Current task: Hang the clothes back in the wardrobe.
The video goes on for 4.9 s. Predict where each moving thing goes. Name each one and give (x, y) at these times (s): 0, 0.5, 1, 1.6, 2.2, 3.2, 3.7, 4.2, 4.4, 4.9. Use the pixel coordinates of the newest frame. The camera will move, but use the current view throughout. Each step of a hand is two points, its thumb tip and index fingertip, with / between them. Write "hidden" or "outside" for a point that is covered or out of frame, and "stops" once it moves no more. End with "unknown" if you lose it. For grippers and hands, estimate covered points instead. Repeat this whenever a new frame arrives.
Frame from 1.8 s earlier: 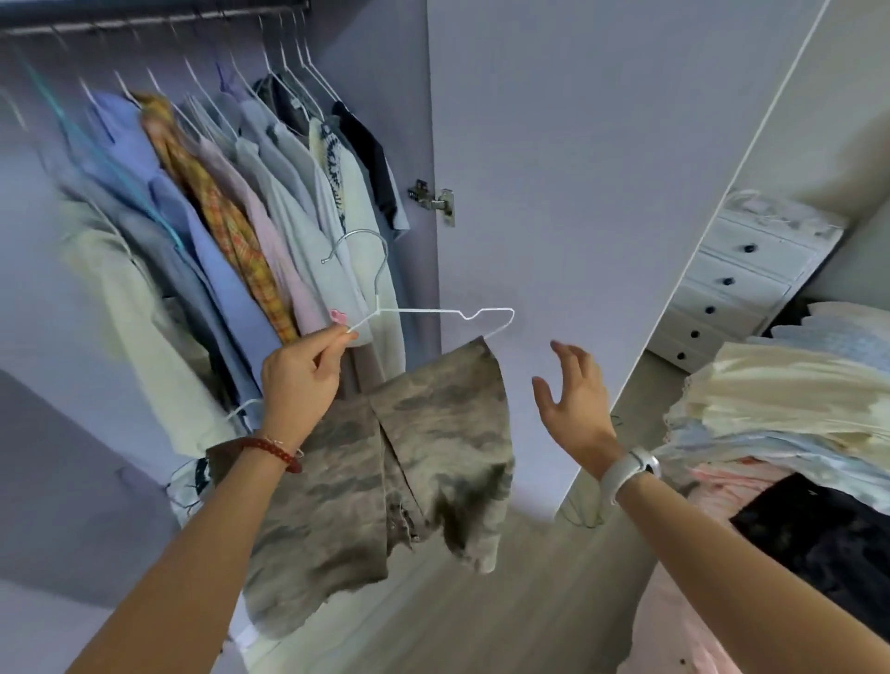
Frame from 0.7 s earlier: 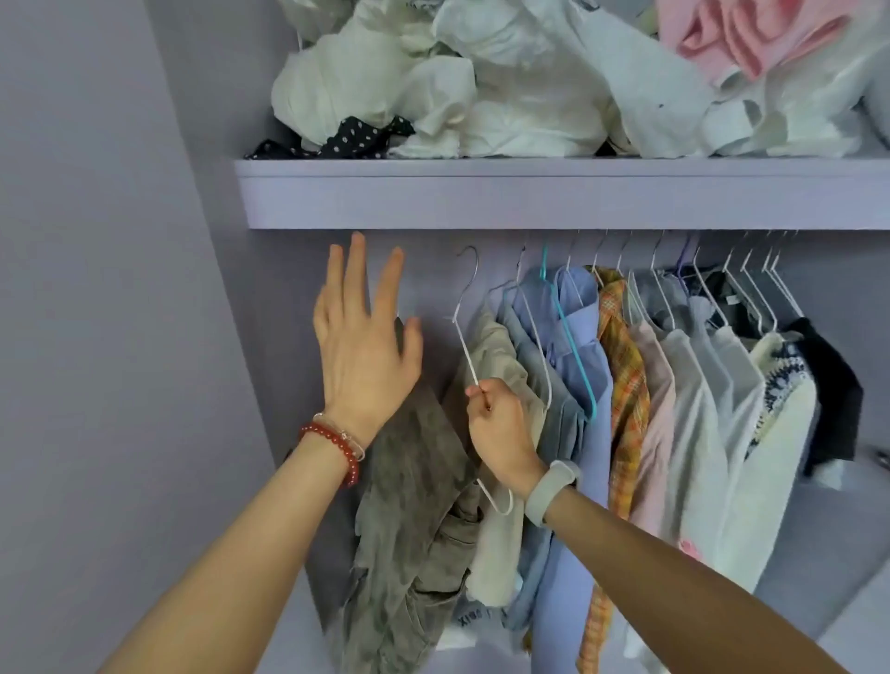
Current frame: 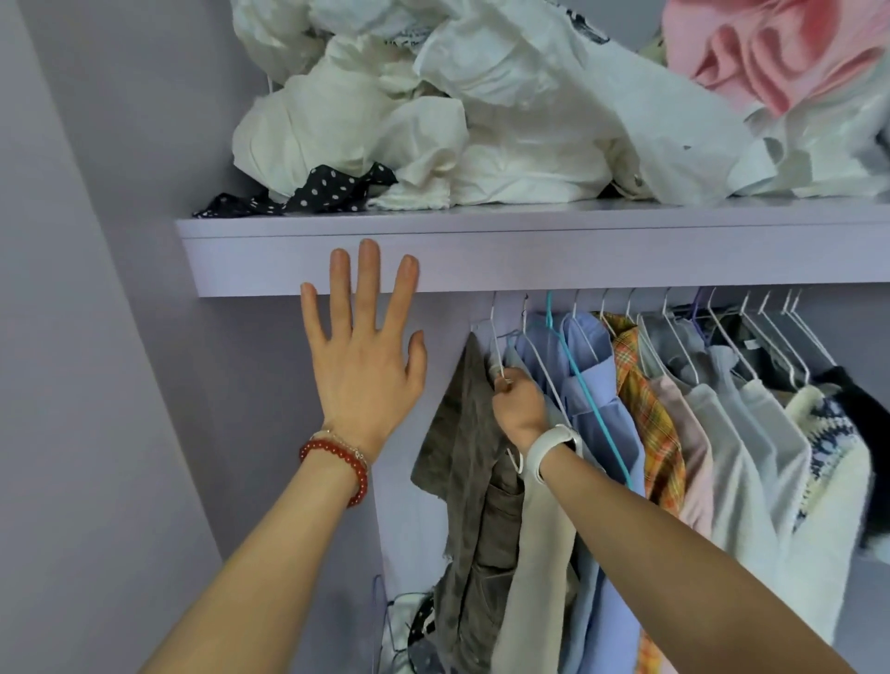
camouflage shorts on white hanger: (470, 493) (452, 422) stops
left hand: (411, 325)/(399, 250) (488, 548)/(484, 485) outside unknown
right hand: (505, 387)/(495, 382) (630, 552)/(620, 509) unknown

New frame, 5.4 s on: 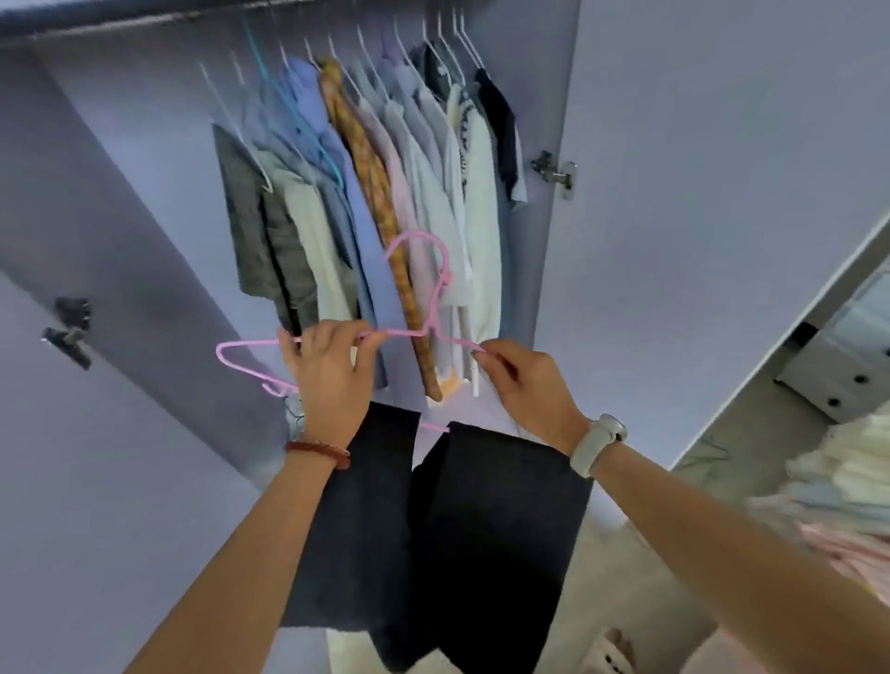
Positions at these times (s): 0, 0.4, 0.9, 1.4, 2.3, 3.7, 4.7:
black shorts on pink hanger: (438, 528) (404, 407) (341, 305) (178, 243) (199, 224) stops
pale yellow garment on white hanger: (848, 452) (848, 452) (848, 452) (848, 452) (848, 452) (848, 452) outside
left hand: (376, 330)/(373, 340) (253, 285)/(257, 287) (136, 184)/(116, 172) (10, 43)/outside (210, 187)/(188, 150) outside outside
right hand: (476, 349)/(473, 351) (330, 266)/(340, 277) (254, 182)/(281, 200) (163, 89)/(167, 106) (287, 188)/(282, 175) outside outside

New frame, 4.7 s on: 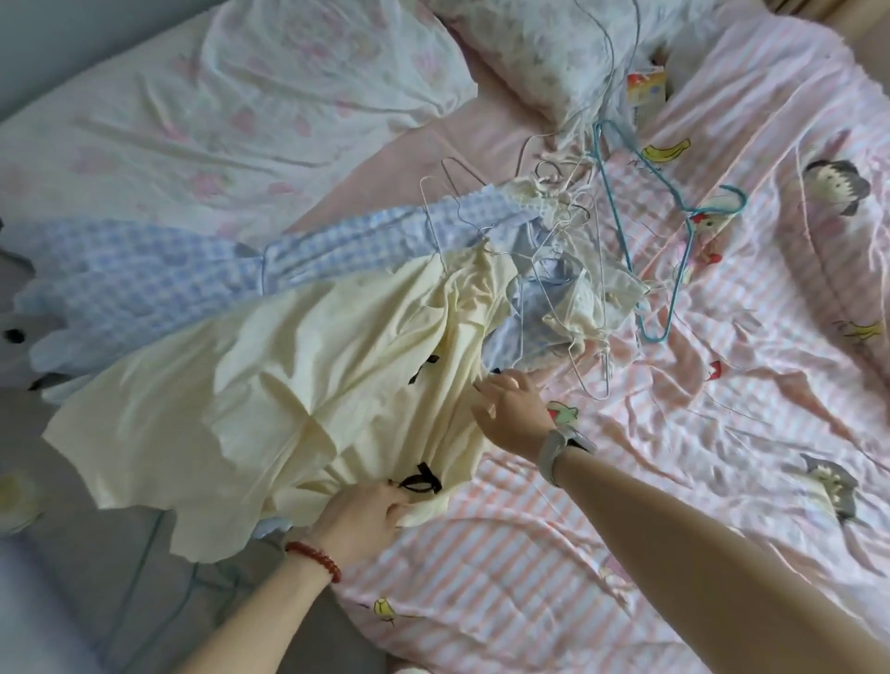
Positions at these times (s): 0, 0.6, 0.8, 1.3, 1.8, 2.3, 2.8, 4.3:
pale yellow garment on white hanger: (299, 396) (327, 410) (341, 460) outside outside outside hidden hidden
left hand: (404, 493)/(404, 511) (416, 426)/(411, 393) (403, 449)/(403, 411) (465, 639)/(466, 636) outside unknown
right hand: (478, 400)/(474, 387) (515, 400)/(510, 404) (510, 487)/(508, 493) outside outside outside unknown

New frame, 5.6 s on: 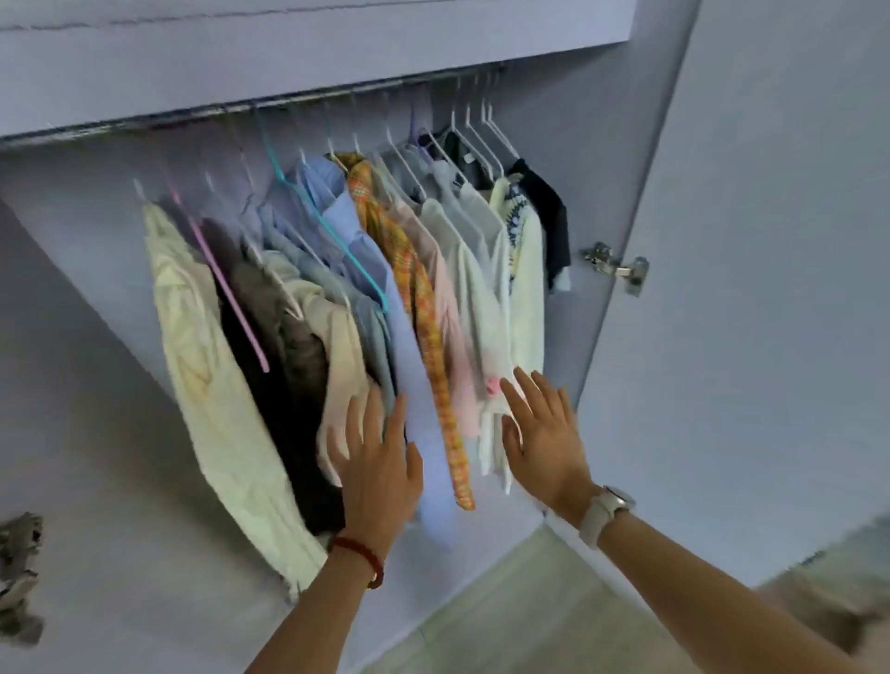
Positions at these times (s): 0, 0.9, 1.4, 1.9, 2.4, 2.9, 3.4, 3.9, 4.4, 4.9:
blue gingham dress on hanger: outside outside outside outside outside outside outside outside outside (396, 620)
left hand: (412, 445)/(404, 398) outside outside outside outside outside outside outside (684, 610)/(664, 629) (235, 559)/(219, 539)
right hand: (510, 406)/(503, 386) outside outside outside outside outside outside outside (856, 647)/(831, 656) (433, 545)/(439, 551)

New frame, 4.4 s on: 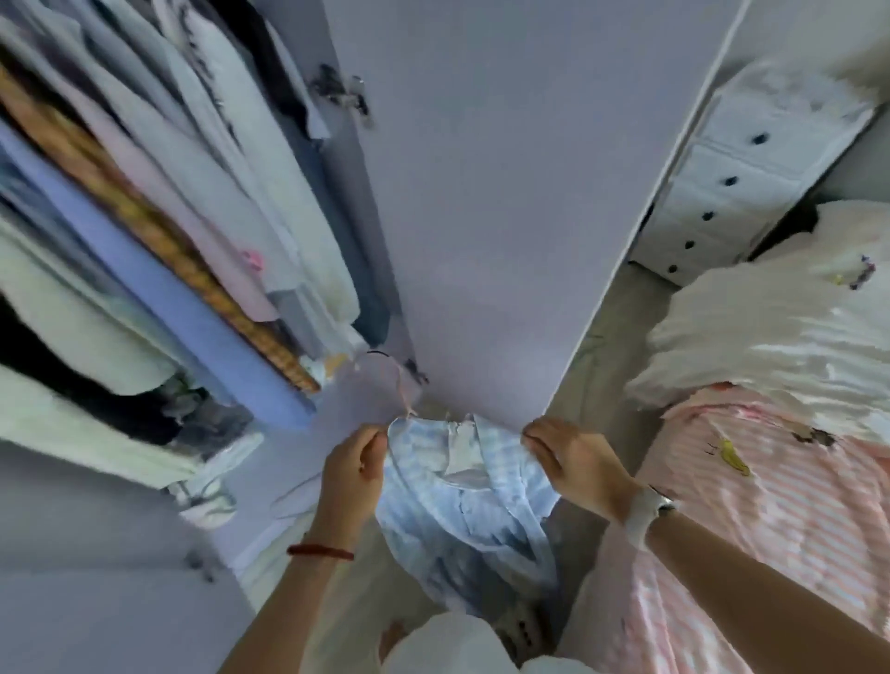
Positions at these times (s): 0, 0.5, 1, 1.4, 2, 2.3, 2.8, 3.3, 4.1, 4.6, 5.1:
blue gingham dress on hanger: (466, 507) (154, 507) outside outside outside (123, 490) stops
white crochet-top dress on hanger: (786, 333) (786, 333) (786, 333) (786, 333) (786, 333) (786, 333) (786, 333) (786, 333) (786, 333) (863, 408) outside
left hand: (379, 434)/(381, 453) outside outside unknown
right hand: (524, 428)/(521, 440) (14, 435)/(57, 439) outside outside outside outside (549, 434)/(557, 412) outside outside outside outside

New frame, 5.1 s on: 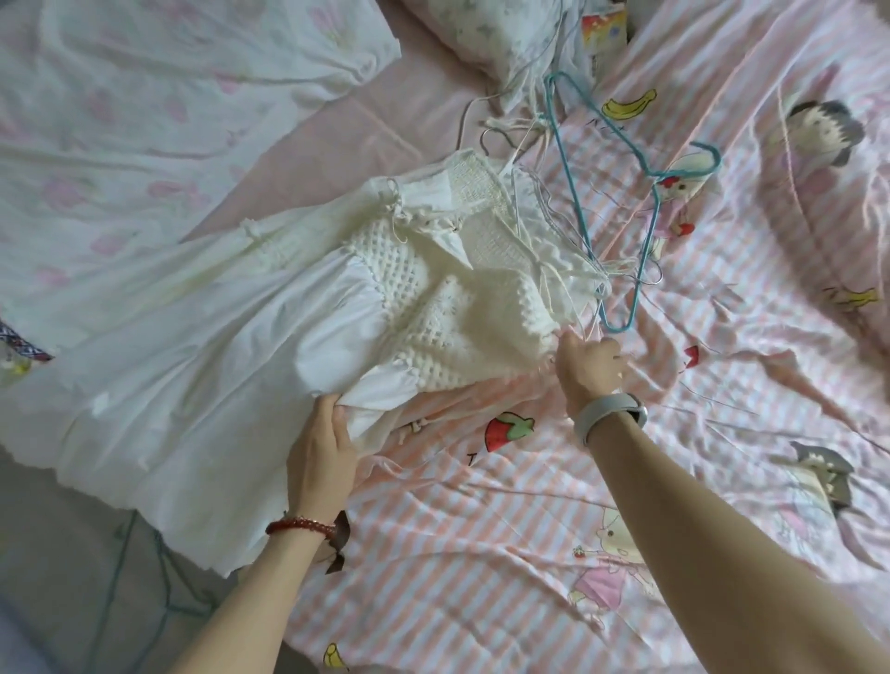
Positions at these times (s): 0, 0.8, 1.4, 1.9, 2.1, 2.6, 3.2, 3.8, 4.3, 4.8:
white crochet-top dress on hanger: (313, 354) (322, 419) (359, 431) (308, 535) outside outside outside outside hidden outside
left hand: (337, 405)/(345, 402) (382, 495)/(374, 460) (533, 398)/(526, 393) outside unknown
right hand: (569, 332)/(584, 347) (701, 458)/(690, 499) (730, 561)/(720, 541) outside/(748, 661) outside outside unknown

